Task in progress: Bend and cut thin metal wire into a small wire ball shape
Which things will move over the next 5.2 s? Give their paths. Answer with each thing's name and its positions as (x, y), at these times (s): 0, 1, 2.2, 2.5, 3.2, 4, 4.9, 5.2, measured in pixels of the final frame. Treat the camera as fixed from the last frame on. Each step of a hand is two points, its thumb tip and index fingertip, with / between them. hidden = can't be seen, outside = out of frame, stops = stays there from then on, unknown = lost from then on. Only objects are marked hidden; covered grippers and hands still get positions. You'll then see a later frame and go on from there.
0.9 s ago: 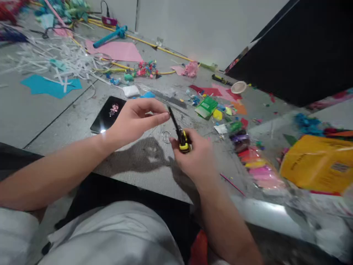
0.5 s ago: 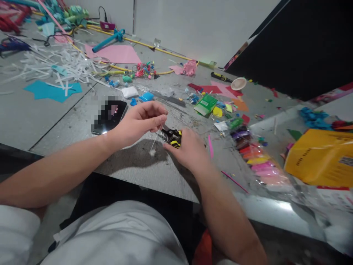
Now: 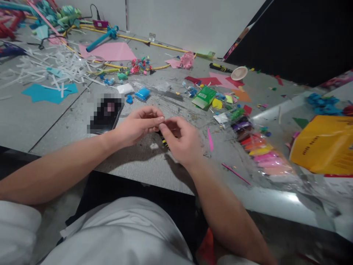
yellow and black snips: (164, 139) (164, 139) (164, 139) (164, 139) (164, 139) (164, 139) (189, 106) (204, 96)
thin metal wire piece: (162, 122) (165, 121) (164, 120) (163, 122) (163, 120) (155, 128) (156, 125) (165, 124)
left hand: (170, 121)/(159, 119) (174, 124)/(160, 124) (174, 119)/(159, 119) (165, 125)/(158, 122) (166, 122)/(160, 119) (162, 120)/(155, 119) (168, 115)/(153, 117) (174, 119)/(162, 119)
right hand: (156, 127)/(160, 126) (168, 125)/(159, 121) (164, 122)/(157, 120) (165, 125)/(158, 122) (164, 125)/(157, 121) (171, 125)/(176, 118) (178, 124)/(187, 124) (173, 110)/(187, 121)

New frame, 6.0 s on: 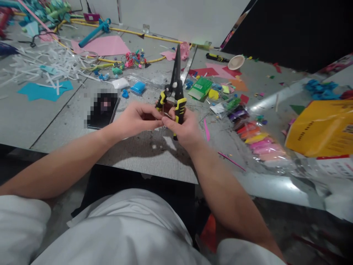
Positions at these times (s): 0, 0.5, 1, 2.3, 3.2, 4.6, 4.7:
yellow and black snips: (173, 93) (162, 102) (171, 97) (174, 112) (174, 117) (172, 119) (172, 120)
thin metal wire piece: (163, 116) (175, 130) (160, 115) (142, 89) (144, 100) stops
left hand: (169, 126)/(161, 126) (174, 137)/(157, 132) (170, 120)/(151, 123) (149, 85)/(137, 93) (147, 99)/(142, 101) stops
right hand: (152, 118)/(174, 121) (142, 130)/(160, 123) (151, 119)/(165, 119) (176, 120)/(174, 109) (180, 132)/(173, 118) stops

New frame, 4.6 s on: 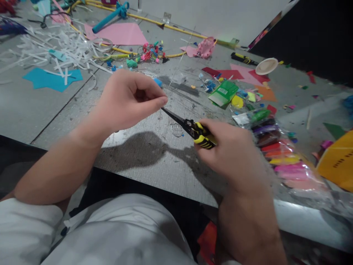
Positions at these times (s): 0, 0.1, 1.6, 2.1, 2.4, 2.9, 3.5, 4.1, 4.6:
thin metal wire piece: (164, 105) (164, 105) (164, 95) (164, 102) (164, 102) (162, 106) (163, 108) (162, 110) (161, 112)
left hand: (167, 102)/(162, 103) (167, 103)/(162, 103) (170, 95)/(156, 100) (173, 102)/(158, 102) (173, 101)/(155, 106) (160, 107)/(155, 110) (160, 109)/(154, 112) (160, 112)/(152, 114) (161, 111)/(153, 115)
right hand: (199, 145)/(189, 127) (199, 145)/(189, 128) (192, 135)/(188, 127) (196, 136)/(188, 124) (197, 137)/(188, 125) (200, 139)/(190, 124) (199, 140)/(188, 127) (200, 141)/(188, 130) (203, 140)/(190, 126)

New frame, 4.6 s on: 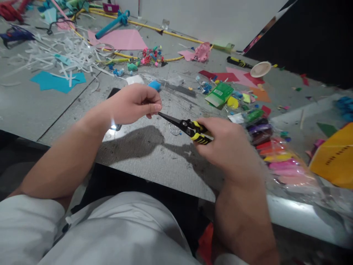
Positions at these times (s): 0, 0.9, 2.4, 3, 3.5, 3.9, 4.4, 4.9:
yellow and black snips: (191, 130) (189, 131) (186, 128) (185, 128) (188, 125) (190, 122) (194, 123) (196, 122)
thin metal wire piece: (159, 111) (157, 114) (160, 93) (161, 89) (160, 82) (159, 84) (151, 77) (153, 76)
left hand: (160, 110)/(152, 114) (156, 113)/(153, 116) (171, 97)/(155, 100) (178, 94)/(155, 95) (178, 91)/(152, 93) (178, 92)/(155, 93) (175, 94)/(159, 95) (177, 95)/(159, 97)
right hand: (199, 138)/(187, 125) (197, 143)/(187, 133) (186, 139)/(181, 137) (180, 139)/(177, 135) (180, 135)/(179, 133) (191, 133)/(187, 118) (198, 130)/(193, 116) (206, 128)/(198, 114)

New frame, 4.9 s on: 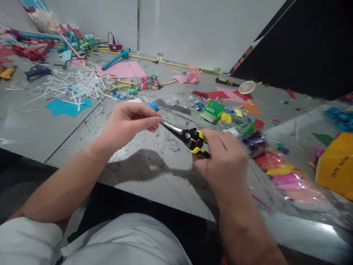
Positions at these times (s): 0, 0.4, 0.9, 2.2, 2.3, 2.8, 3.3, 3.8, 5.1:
yellow and black snips: (192, 139) (191, 142) (181, 140) (179, 146) (179, 145) (191, 136) (187, 142) (184, 142) (183, 142)
thin metal wire piece: (150, 105) (148, 105) (154, 117) (153, 121) (154, 120) (148, 114) (141, 108) (145, 114) (145, 117)
left hand: (170, 119)/(157, 120) (170, 121)/(154, 121) (173, 121)/(155, 121) (178, 126)/(151, 124) (178, 125)/(152, 124) (168, 126)/(154, 126) (159, 112)/(147, 113) (163, 116)/(149, 116) (162, 116)/(154, 120)
right hand: (202, 145)/(192, 132) (199, 146)/(188, 137) (181, 150)/(182, 132) (168, 156)/(171, 145) (167, 156)/(172, 146) (183, 146)/(188, 140) (179, 150)/(181, 143) (177, 149)/(178, 145) (182, 149)/(180, 144)

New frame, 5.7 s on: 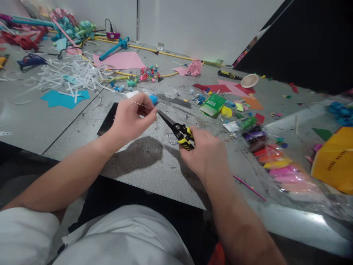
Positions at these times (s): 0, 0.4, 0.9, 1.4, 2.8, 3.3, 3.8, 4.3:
thin metal wire piece: (143, 106) (144, 106) (146, 113) (140, 120) (166, 139) (167, 137) (155, 135) (167, 139)
left hand: (161, 111)/(151, 113) (163, 110)/(151, 113) (169, 107)/(151, 110) (160, 111)/(156, 116) (176, 140)/(164, 135) (181, 147)/(168, 135) (168, 136)/(166, 136) (181, 150)/(160, 139)
right hand: (185, 145)/(182, 132) (183, 145)/(181, 134) (180, 144)/(178, 137) (169, 142)/(173, 142) (165, 145)/(169, 146) (168, 136)/(173, 142) (165, 132)/(175, 138) (169, 138)/(172, 146)

